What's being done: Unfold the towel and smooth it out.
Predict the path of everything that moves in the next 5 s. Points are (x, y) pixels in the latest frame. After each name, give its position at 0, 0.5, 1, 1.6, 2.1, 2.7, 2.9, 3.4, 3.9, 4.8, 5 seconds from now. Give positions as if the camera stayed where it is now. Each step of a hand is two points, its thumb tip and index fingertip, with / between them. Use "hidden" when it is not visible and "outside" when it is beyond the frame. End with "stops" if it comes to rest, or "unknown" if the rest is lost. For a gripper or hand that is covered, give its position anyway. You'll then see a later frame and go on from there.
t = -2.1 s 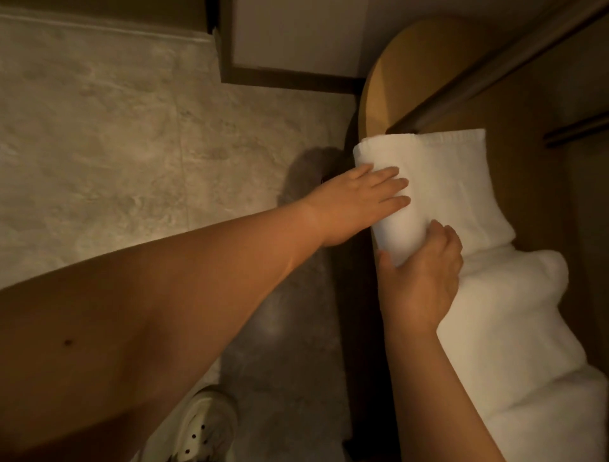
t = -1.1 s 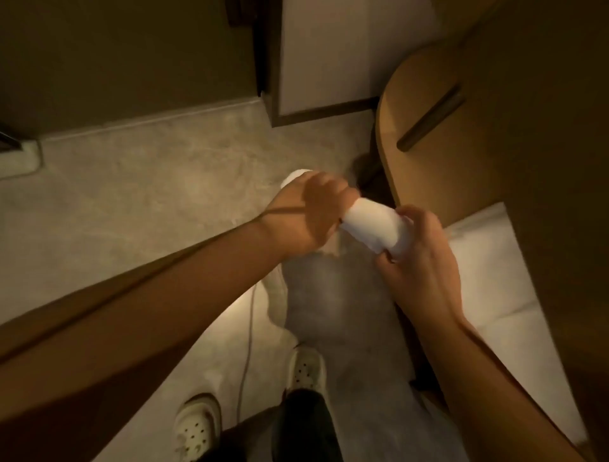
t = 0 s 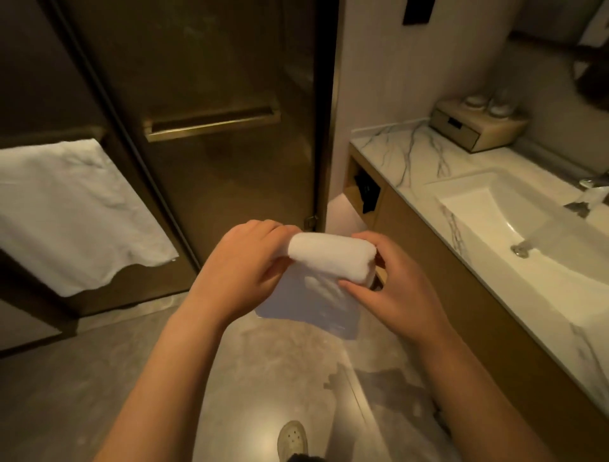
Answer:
white towel: (319, 271) outside hidden hidden hidden hidden hidden hidden hidden hidden hidden
left hand: (291, 261)/(301, 234) outside/(308, 438) unknown
right hand: (335, 282)/(349, 236) outside unknown

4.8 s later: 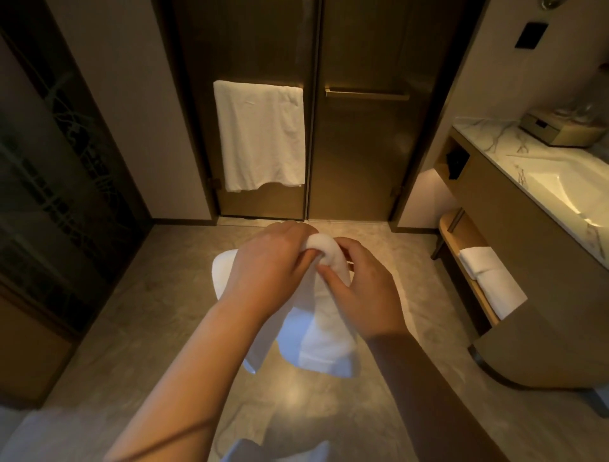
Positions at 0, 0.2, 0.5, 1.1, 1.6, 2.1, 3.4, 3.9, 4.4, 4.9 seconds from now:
white towel: (311, 300) (314, 293) (328, 264) (302, 302) (303, 292) (316, 287) (312, 301) (305, 310) (324, 307) (335, 306)
left hand: (319, 246)/(317, 234) (314, 247)/(310, 235) (289, 259)/(279, 244) (329, 254)/(318, 222) (302, 248)/(294, 218) (282, 261)/(276, 250) (302, 239)/(323, 235) (310, 253)/(322, 235) (268, 243)/(277, 228) (242, 245)/(242, 232)
right hand: (322, 261)/(326, 242) (332, 254)/(325, 241) (349, 241)/(343, 230) (323, 257)/(318, 246) (314, 249)/(315, 233) (346, 229)/(345, 220) (311, 266)/(313, 240) (320, 267)/(313, 251) (374, 256)/(360, 261) (446, 262)/(439, 265)

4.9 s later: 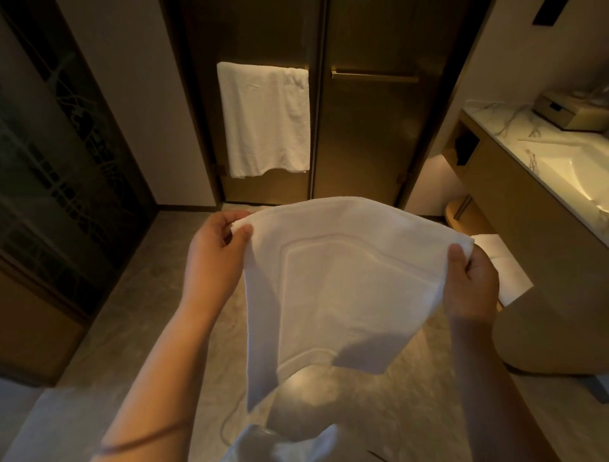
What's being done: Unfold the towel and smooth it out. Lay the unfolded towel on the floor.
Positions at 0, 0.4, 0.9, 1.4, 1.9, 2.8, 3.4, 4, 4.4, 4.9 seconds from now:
white towel: (341, 286) (330, 290) (282, 316) (308, 321) (316, 328) (316, 312) (333, 313) (338, 324) (336, 324) (325, 306)
left hand: (249, 224)/(249, 211) (257, 218)/(257, 204) (296, 239)/(300, 225) (309, 245)/(311, 229) (322, 243)/(334, 230) (289, 238)/(302, 232) (266, 245)/(272, 239) (230, 246)/(238, 243) (211, 258)/(217, 254) (202, 258)/(204, 254)
right hand: (454, 243)/(447, 246) (437, 252)/(434, 250) (343, 261)/(339, 261) (314, 259)/(312, 247) (328, 258)/(334, 242) (356, 241)/(353, 242) (425, 252)/(422, 247) (467, 266)/(462, 264) (466, 277)/(464, 276) (447, 280)/(447, 279)

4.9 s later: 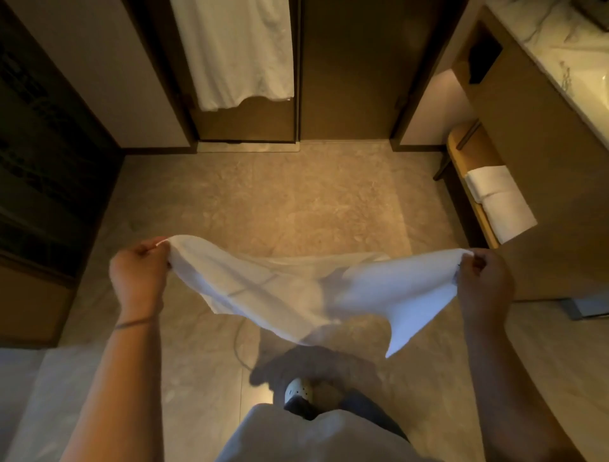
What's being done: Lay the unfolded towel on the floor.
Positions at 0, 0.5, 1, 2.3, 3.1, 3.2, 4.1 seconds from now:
white towel: (324, 293) (335, 274) (388, 227) (384, 157) (396, 112) (403, 110) (399, 64)
left hand: (166, 245)/(169, 238) (207, 225)/(208, 222) (255, 191)/(252, 190) (328, 113)/(330, 112) (351, 77)/(352, 77) (361, 72)/(361, 73) (356, 49)/(360, 49)
right hand: (467, 254)/(465, 252) (461, 245)/(460, 244) (513, 215)/(511, 218) (450, 131)/(450, 134) (454, 100)/(452, 103) (458, 94)/(456, 98) (443, 53)/(443, 62)

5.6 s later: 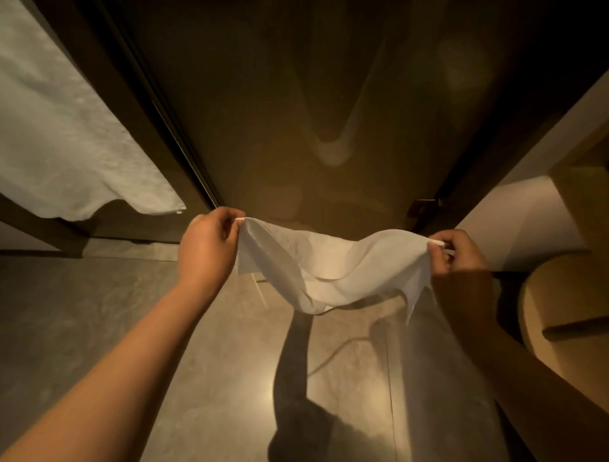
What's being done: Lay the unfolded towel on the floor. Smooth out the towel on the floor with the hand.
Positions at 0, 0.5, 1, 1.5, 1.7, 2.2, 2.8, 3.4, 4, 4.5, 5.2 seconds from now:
white towel: (331, 269) (321, 322) (321, 323) (322, 317) (322, 321) (323, 312) (324, 310) (319, 319) (315, 340) stops
left hand: (238, 216)/(243, 212) (272, 289)/(274, 285) (281, 323)/(284, 318) (279, 346)/(279, 344) (290, 344)/(287, 338) (297, 318)/(298, 304) (288, 323)/(291, 312) (284, 325)/(281, 328) (271, 360)/(273, 355) (276, 379)/(281, 356) (305, 371)/(314, 355)
right hand: (430, 243)/(429, 239) (373, 308)/(372, 304) (359, 344)/(359, 342) (362, 362)/(362, 362) (350, 347)/(362, 354) (348, 325)/(352, 318) (358, 329)/(356, 321) (354, 332)/(353, 326) (338, 371)/(337, 368) (339, 381)/(341, 379) (338, 372)/(339, 345)

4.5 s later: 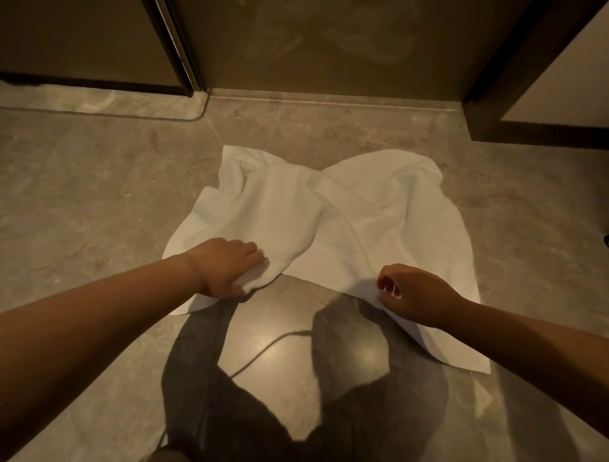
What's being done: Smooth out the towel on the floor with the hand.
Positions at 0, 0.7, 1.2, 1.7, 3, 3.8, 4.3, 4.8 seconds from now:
white towel: (331, 227) (331, 228) (324, 247) (332, 258) (315, 255) (311, 267) stops
left hand: (254, 289)/(265, 253) (309, 279)/(324, 255) (298, 314)/(309, 296) (323, 283)/(337, 237) (323, 274)/(328, 225) (355, 222)/(358, 197) (350, 217)/(346, 215) (344, 203)/(346, 198)
right hand: (376, 292)/(378, 289) (367, 283)/(368, 240) (369, 290)/(369, 245) (383, 271)/(383, 233) (406, 238)/(388, 218) (381, 267)/(373, 251) (386, 215)/(372, 201) (408, 189)/(400, 186)

